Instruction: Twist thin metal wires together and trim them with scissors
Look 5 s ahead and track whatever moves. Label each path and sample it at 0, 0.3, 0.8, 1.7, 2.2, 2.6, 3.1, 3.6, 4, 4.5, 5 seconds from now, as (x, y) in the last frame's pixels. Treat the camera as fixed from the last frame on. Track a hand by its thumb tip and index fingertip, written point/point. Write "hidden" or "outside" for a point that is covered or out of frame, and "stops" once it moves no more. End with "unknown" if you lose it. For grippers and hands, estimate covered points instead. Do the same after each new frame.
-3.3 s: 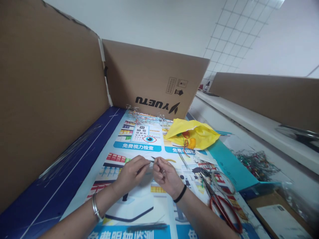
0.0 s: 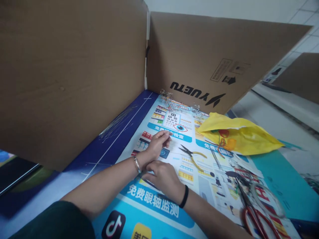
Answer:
twisted thin silver wire piece: (170, 135) (168, 134) (184, 147) (185, 152) stops
left hand: (169, 133)/(171, 135) (168, 132)/(170, 133) (180, 146)/(183, 146) (182, 153)/(184, 154) (181, 153)/(182, 156) (180, 154)/(182, 156) (184, 156)/(184, 155) (180, 156)/(187, 156) (181, 155)/(185, 158) (179, 154)/(181, 158) (180, 154)/(184, 157)
right hand: (144, 175)/(146, 174) (139, 177)/(142, 176) (192, 149)/(187, 151) (191, 153)/(187, 151) (191, 152)/(186, 151) (191, 151)/(184, 150) (187, 154)/(187, 158) (187, 154)/(187, 158) (187, 154)/(188, 159) (185, 154)/(186, 157) (193, 150)/(188, 153)

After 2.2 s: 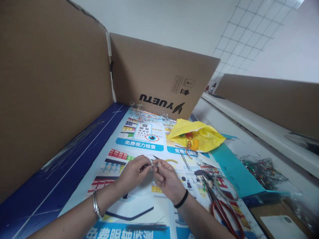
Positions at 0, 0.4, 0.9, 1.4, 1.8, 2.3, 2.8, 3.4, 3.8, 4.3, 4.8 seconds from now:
right hand: (159, 163)/(155, 163) (158, 162)/(153, 162) (156, 165)/(156, 170) (157, 165)/(158, 170) (157, 166)/(158, 170) (155, 166)/(156, 169) (161, 160)/(157, 164) stops

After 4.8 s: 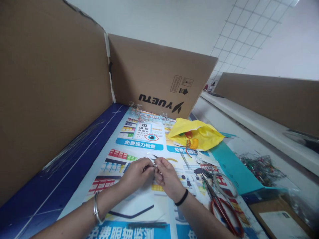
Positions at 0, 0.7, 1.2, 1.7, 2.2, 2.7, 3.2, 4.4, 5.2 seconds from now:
left hand: (151, 169)/(152, 172) (153, 169)/(156, 167) (150, 167)/(153, 166) (151, 168)/(153, 168) (150, 167)/(154, 160) (145, 151)/(145, 153) (154, 165)/(151, 165) (149, 158)/(148, 162) (151, 167)/(147, 163)
right hand: (158, 160)/(157, 164) (155, 166)/(156, 169) (158, 162)/(157, 166) (155, 166)/(155, 168) (158, 165)/(158, 168) (160, 158)/(162, 164) (160, 158)/(162, 163) (162, 162)/(161, 165) (163, 160)/(163, 163)

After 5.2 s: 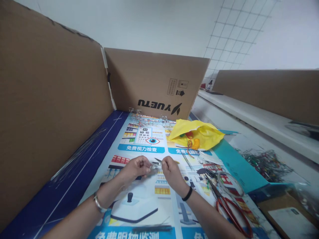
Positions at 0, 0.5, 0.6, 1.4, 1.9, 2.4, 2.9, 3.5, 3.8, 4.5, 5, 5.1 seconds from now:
twisted thin silver wire piece: (156, 166) (155, 165) (155, 165) (155, 165) (154, 165) (156, 167) (159, 170) (161, 176) (161, 174) (157, 169) (160, 173) (160, 174)
left hand: (152, 170)/(149, 166) (151, 167)/(146, 164) (150, 165)/(145, 164) (149, 162)/(144, 164) (149, 162)/(143, 166) (154, 167)/(148, 170) (155, 166)/(153, 172) (158, 176)/(159, 186) (157, 170)/(157, 179) (154, 164)/(155, 177) (156, 170)/(156, 180) (157, 170)/(157, 181)
right hand: (164, 162)/(164, 166) (163, 163)/(163, 167) (162, 164)/(162, 168) (162, 164)/(161, 169) (160, 165)/(159, 168) (160, 162)/(160, 165) (166, 157)/(162, 166) (169, 155)/(166, 166) (171, 155)/(166, 161) (166, 157)/(164, 166) (169, 156)/(165, 158) (170, 155)/(164, 157)

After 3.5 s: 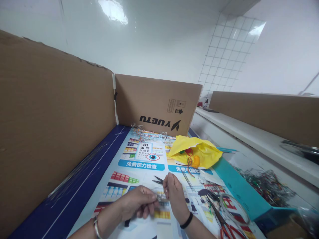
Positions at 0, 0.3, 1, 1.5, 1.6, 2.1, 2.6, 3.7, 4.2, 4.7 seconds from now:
twisted thin silver wire piece: (161, 195) (160, 193) (157, 188) (160, 192) (160, 193) (157, 185) (158, 184) (158, 185) (158, 185) (155, 184)
left hand: (158, 195)/(158, 207) (157, 189)/(157, 199) (154, 182)/(155, 197) (156, 188)/(156, 200) (157, 189)/(157, 202) (152, 182)/(149, 192) (152, 181)/(151, 191) (153, 181)/(151, 191) (154, 183)/(153, 194) (155, 182)/(153, 194)
right hand: (169, 173)/(166, 184) (171, 172)/(165, 179) (166, 174)/(164, 185) (168, 173)/(165, 176) (170, 173)/(164, 174) (166, 173)/(165, 176) (171, 172)/(165, 173) (167, 173)/(167, 177) (169, 173)/(166, 175) (157, 183)/(159, 181)

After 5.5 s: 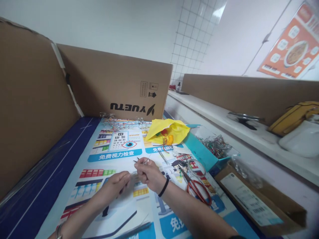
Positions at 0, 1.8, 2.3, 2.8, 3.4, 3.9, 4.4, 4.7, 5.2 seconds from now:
twisted thin silver wire piece: (135, 173) hidden hidden hidden hidden hidden hidden hidden (127, 164)
right hand: (138, 163)/(143, 163) (187, 134)/(185, 136) (278, 181)/(279, 185) (255, 182)/(263, 193) (145, 164)/(146, 166) (144, 154)/(143, 153) (143, 154)/(137, 150) (140, 157)/(139, 159) (131, 164)/(132, 163)

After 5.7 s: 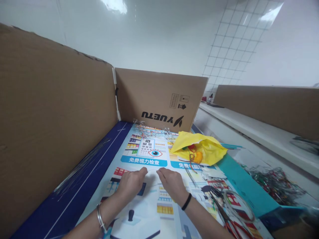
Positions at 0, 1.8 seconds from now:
left hand: (143, 175)/(144, 177) (137, 172)/(140, 174)
right hand: (159, 171)/(160, 175) (146, 139)/(148, 132)

